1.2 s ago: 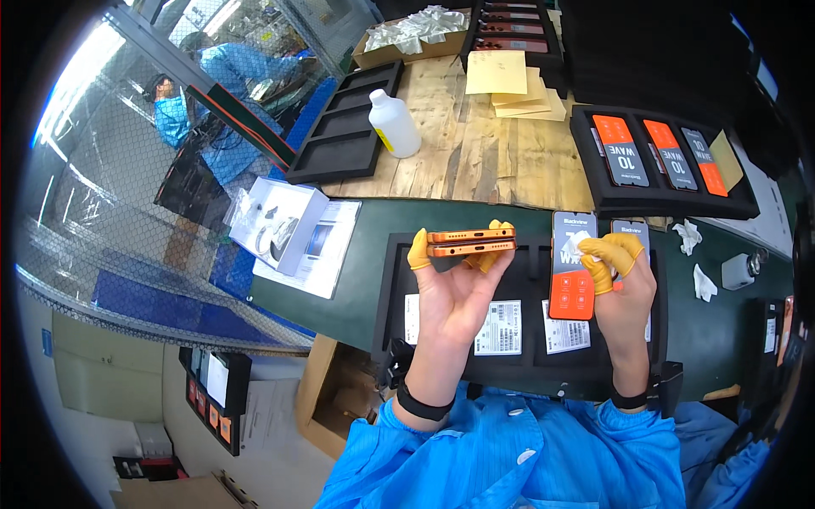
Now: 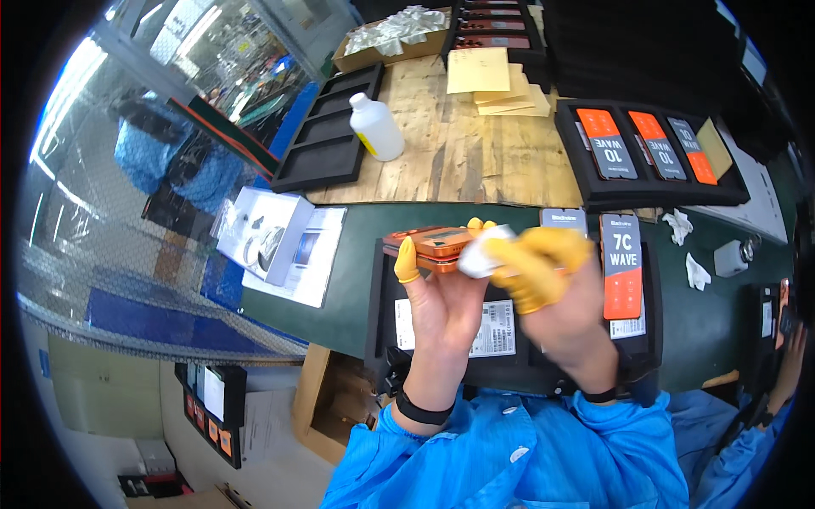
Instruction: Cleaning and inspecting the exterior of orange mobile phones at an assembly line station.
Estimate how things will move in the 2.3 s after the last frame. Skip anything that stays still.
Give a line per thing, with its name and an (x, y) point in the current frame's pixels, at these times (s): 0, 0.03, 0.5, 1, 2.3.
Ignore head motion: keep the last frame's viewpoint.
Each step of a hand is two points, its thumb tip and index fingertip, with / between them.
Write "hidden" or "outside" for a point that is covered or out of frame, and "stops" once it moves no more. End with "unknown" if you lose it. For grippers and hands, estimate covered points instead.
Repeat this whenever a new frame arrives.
white cleaning wipe: (483, 252) (455, 259) (530, 226) (536, 235) (477, 264)
left hand: (398, 241)/(448, 217) (401, 241)/(451, 218) (371, 245)/(419, 222) (374, 247)/(428, 228) (412, 255)/(457, 236)
right hand: (506, 285)/(497, 249) (485, 293)/(471, 256) (543, 248)/(537, 226) (543, 236)/(538, 224) (482, 274)/(484, 249)

